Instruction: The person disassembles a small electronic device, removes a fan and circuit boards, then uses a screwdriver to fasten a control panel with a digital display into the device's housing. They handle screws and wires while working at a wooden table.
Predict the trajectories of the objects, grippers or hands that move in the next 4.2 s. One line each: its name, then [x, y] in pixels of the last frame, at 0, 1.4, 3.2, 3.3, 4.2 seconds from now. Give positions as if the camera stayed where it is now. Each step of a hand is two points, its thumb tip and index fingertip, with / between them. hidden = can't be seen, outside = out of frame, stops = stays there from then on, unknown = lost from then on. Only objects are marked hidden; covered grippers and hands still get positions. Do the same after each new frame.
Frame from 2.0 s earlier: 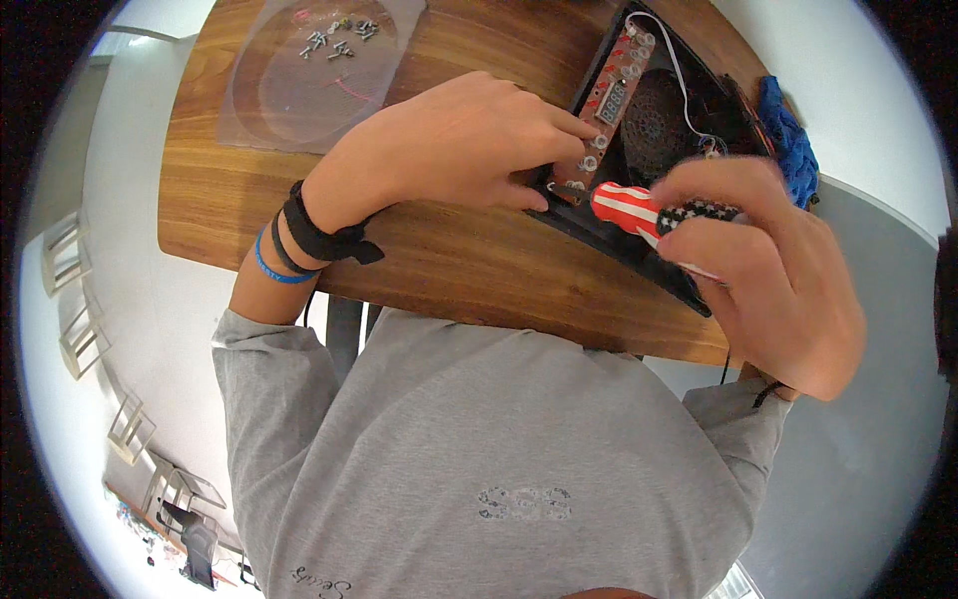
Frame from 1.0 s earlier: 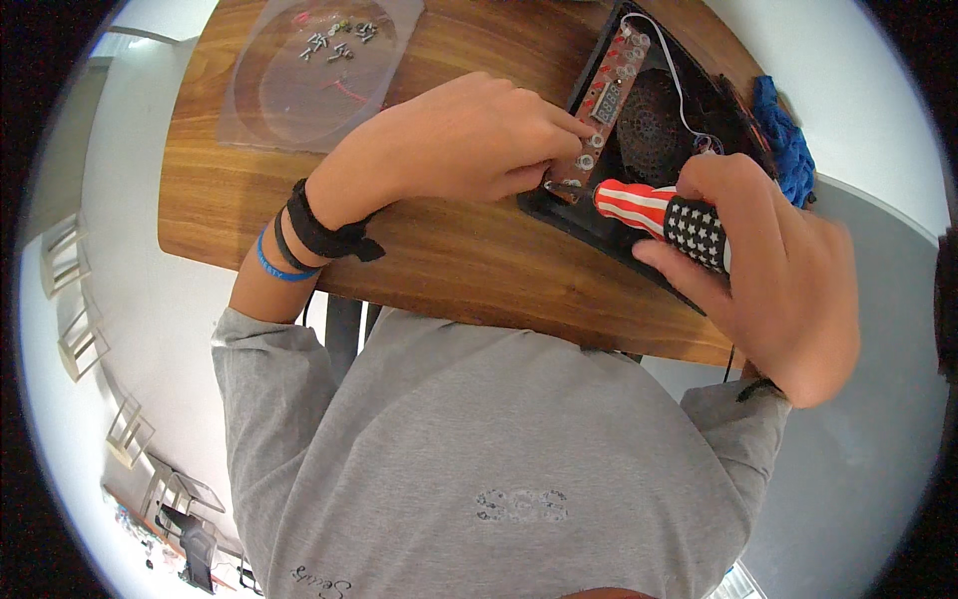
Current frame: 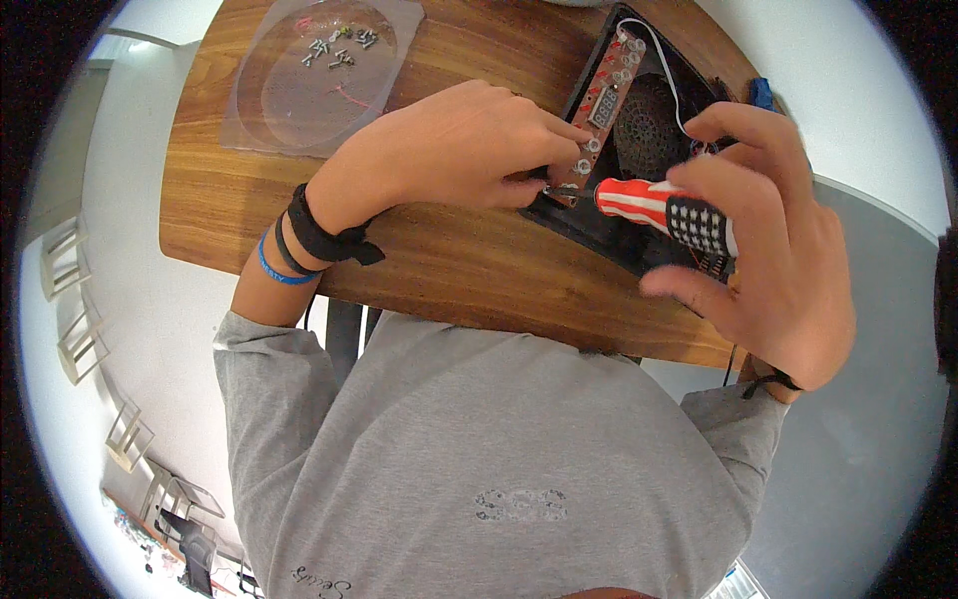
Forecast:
stars-and-stripes screwdriver: [666, 210] [701, 218] [675, 247] stops
left hand: [525, 184]/[541, 167] [528, 189]/[537, 177] [327, 84]/[333, 72] [328, 84]/[333, 72] [320, 92]/[330, 65]
right hand: [664, 254]/[673, 178] [719, 263]/[730, 190] [691, 284]/[700, 231] [691, 284]/[700, 231] [693, 278]/[700, 221]

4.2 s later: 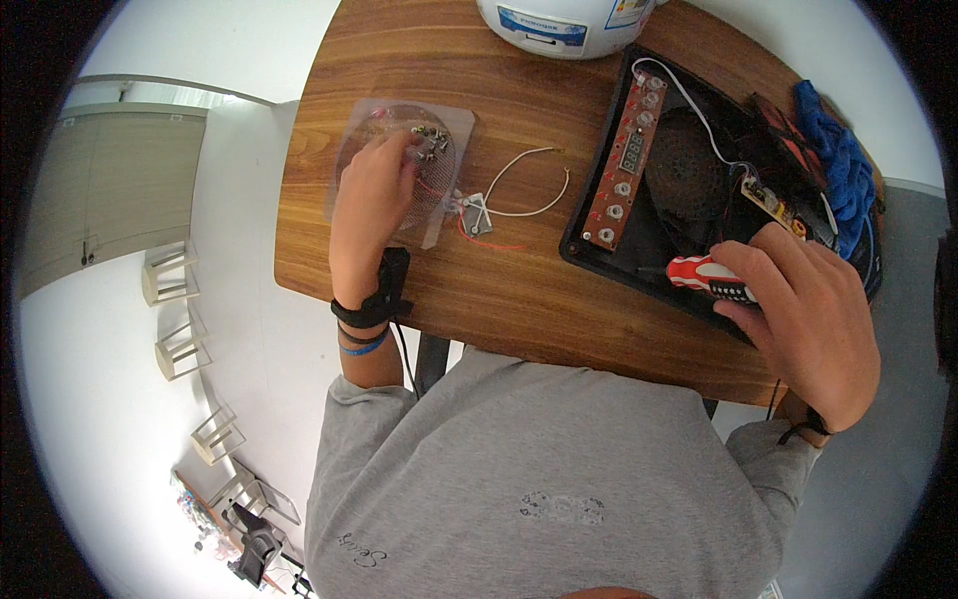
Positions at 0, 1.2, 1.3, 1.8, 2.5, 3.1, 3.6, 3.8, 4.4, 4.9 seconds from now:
stars-and-stripes screwdriver: [707, 276] [709, 275] [709, 275] [708, 277] [712, 290] [713, 287] [705, 282] [723, 264] [778, 213] [766, 245]
small metal screw: hidden [412, 161] [409, 157] [428, 170] [575, 128] [570, 133] [611, 131] [632, 104] [644, 70] [637, 91]
left hand: [408, 159]/[413, 137] [414, 159]/[406, 149] [409, 159]/[402, 150] [424, 174]/[414, 168] [565, 134]/[567, 112] [560, 141]/[563, 121] [599, 130]/[602, 120] [625, 104]/[623, 91] [643, 75]/[640, 59] [633, 97]/[625, 80]
right hand: [735, 311]/[727, 251] [733, 306]/[730, 251] [732, 309]/[729, 254] [728, 310]/[727, 254] [731, 330]/[727, 281] [733, 323]/[729, 272] [731, 321]/[725, 267] [751, 313]/[752, 258] [789, 249]/[807, 213] [792, 288]/[793, 247]

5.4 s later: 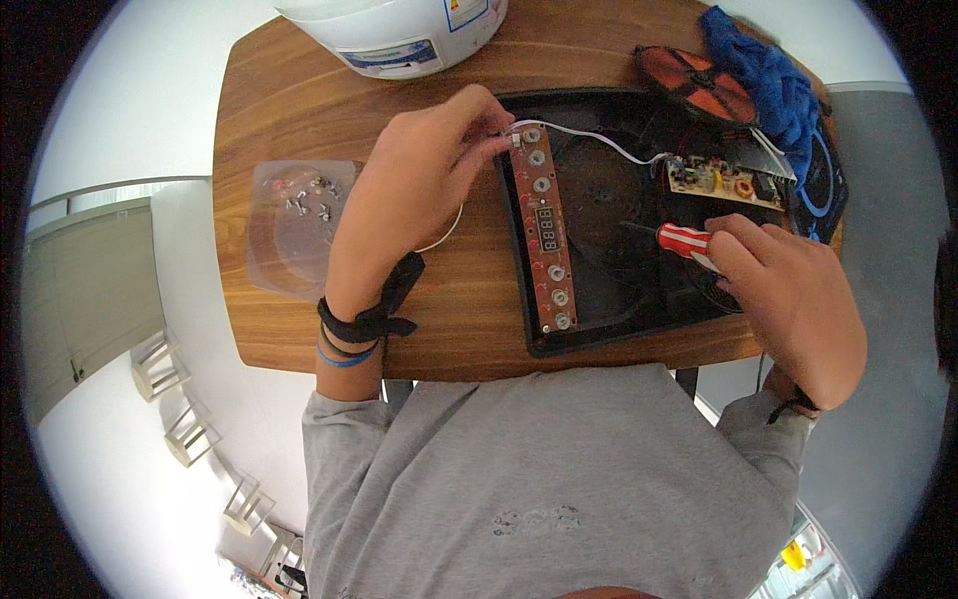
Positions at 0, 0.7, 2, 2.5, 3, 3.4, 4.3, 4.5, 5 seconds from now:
stars-and-stripes screwdriver: [692, 244] [668, 240] [634, 267] [634, 268] [636, 270] [636, 271] [662, 258] [666, 253] [689, 246]
small metal screw: [509, 135] [514, 110] [509, 120] [511, 117] [515, 117] [516, 118] [522, 113] [520, 112] hidden
left hand: [501, 142]/[497, 121] [508, 109]/[504, 97] [503, 121]/[505, 112] [502, 119]/[506, 108] [505, 117]/[507, 109] [507, 118]/[509, 112] [516, 111]/[511, 108] [514, 110]/[509, 106] [529, 237]/[541, 223]
right hand: [731, 278]/[726, 250] [703, 282]/[693, 255] [655, 314]/[635, 293] [654, 317]/[632, 293] [654, 313]/[637, 294] [653, 311]/[638, 294] [688, 288]/[665, 264] [688, 282]/[668, 255] [704, 277]/[693, 234]

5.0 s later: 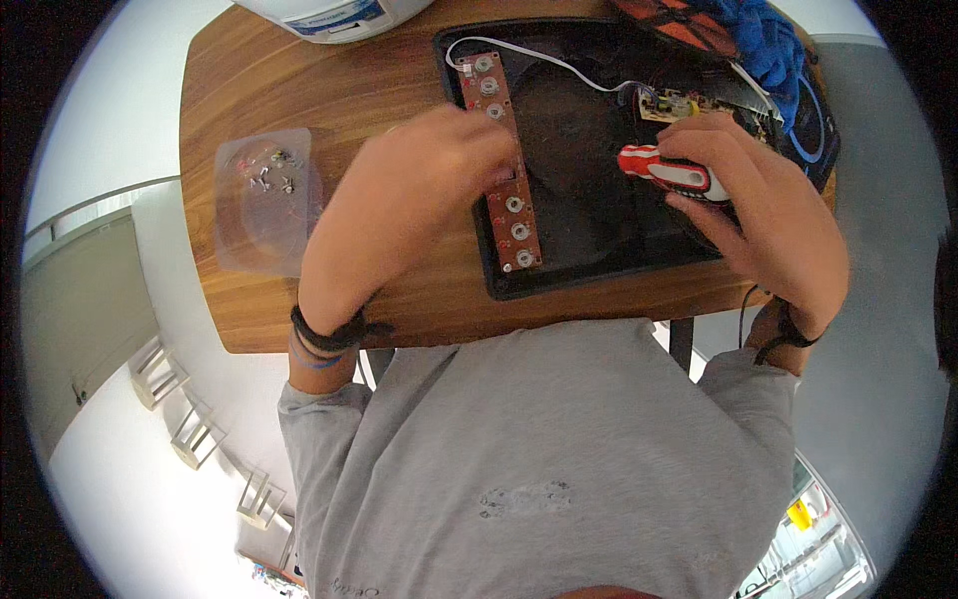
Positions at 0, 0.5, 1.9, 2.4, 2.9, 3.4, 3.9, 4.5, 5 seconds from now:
stars-and-stripes screwdriver: [668, 171] [667, 159] outside [515, 2] [530, 1] stops
small metal screw: hidden hidden [465, 75] [269, 186] hidden hidden hidden hidden hidden
left hand: [484, 173]/[497, 157] [483, 220]/[488, 201] [445, 125]/[456, 107] [264, 198]/[263, 185] [264, 188]/[273, 178] [269, 185]/[269, 181] [272, 190]/[268, 185] [278, 181]/[277, 177] [293, 189]/[291, 176]
right hand: [688, 204]/[669, 152] [687, 195]/[678, 154] [578, 7]/outside [535, 17]/[523, 10] [546, 125]/[522, 110] [595, 187]/[584, 169] [618, 192]/[614, 174] [619, 194]/[618, 174] unknown

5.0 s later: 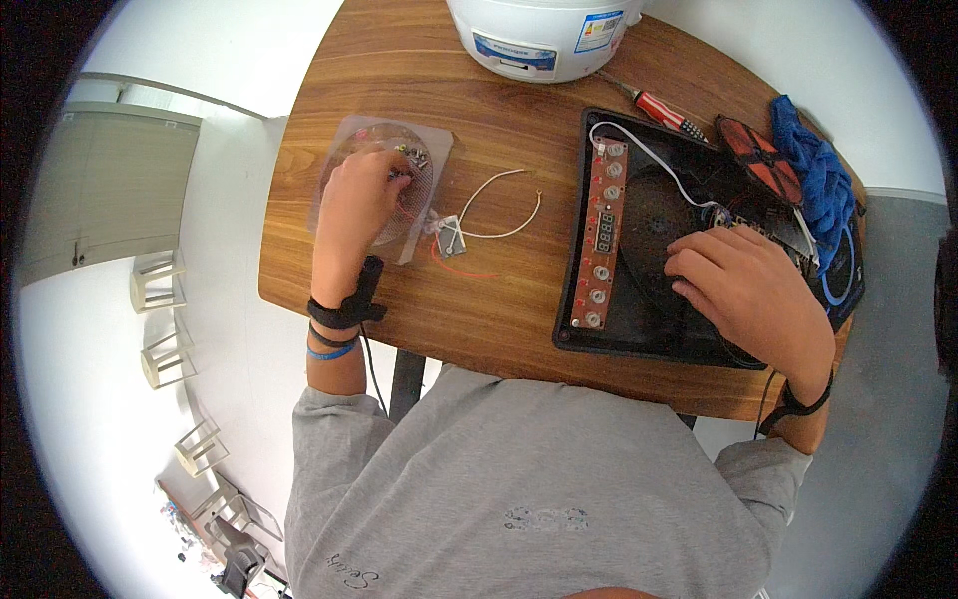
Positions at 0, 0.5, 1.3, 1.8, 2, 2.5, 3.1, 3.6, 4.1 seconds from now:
small metal screw: hidden [405, 177] [426, 162] [630, 227] [647, 230] [663, 168] [642, 159] [632, 164] [631, 162]
left hand: [401, 179]/[402, 167] [399, 182]/[402, 170] [416, 166]/[418, 151] [615, 236]/[620, 199] [628, 226]/[624, 183] [605, 182]/[599, 119] [604, 191]/[610, 131] [596, 181]/[605, 136] [592, 180]/[599, 137]

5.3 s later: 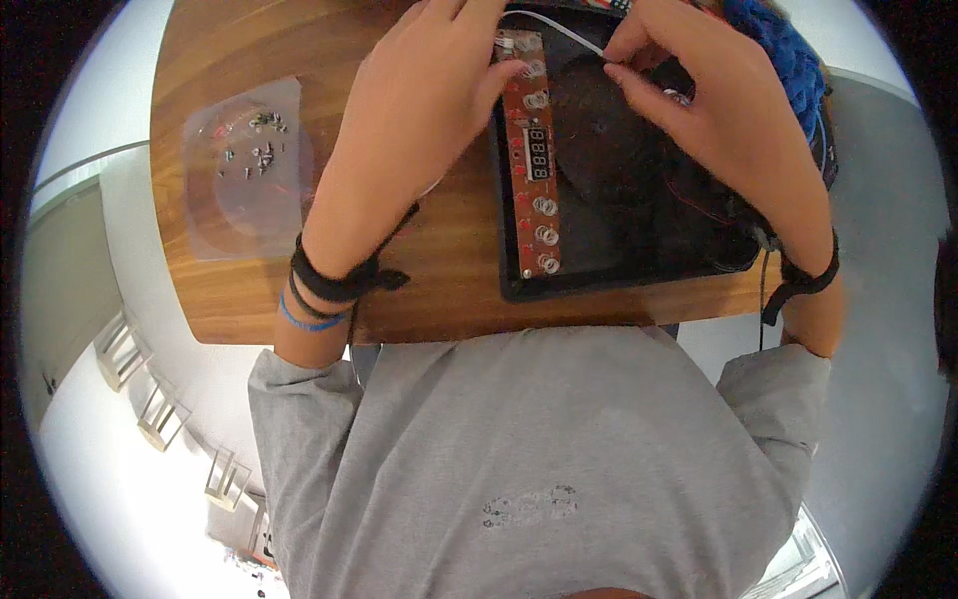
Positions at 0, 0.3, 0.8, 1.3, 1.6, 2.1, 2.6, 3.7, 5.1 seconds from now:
red control board with digital display: [536, 153] [549, 149] [549, 149] [541, 146] [541, 144] [548, 147] [552, 122] stops
small metal screw: [606, 63] [560, 117] [530, 207] hidden hidden hidden hidden [489, 215] [533, 242]
left hand: [515, 56]/[512, 0] [532, 137]/[542, 98] [507, 211]/[513, 192] [496, 186]/[498, 167] [487, 209]/[493, 187] [489, 226]/[497, 206] [493, 228]/[497, 204] [469, 221]/[466, 206] [526, 255]/[533, 194]
right hand: [620, 76]/[634, 60] [581, 130]/[586, 106] [569, 229]/[562, 207] [594, 239]/[578, 206] [585, 239]/[570, 204] [571, 255]/[560, 236] [574, 236]/[558, 218] [555, 255]/[559, 234] [550, 255]/[557, 233]

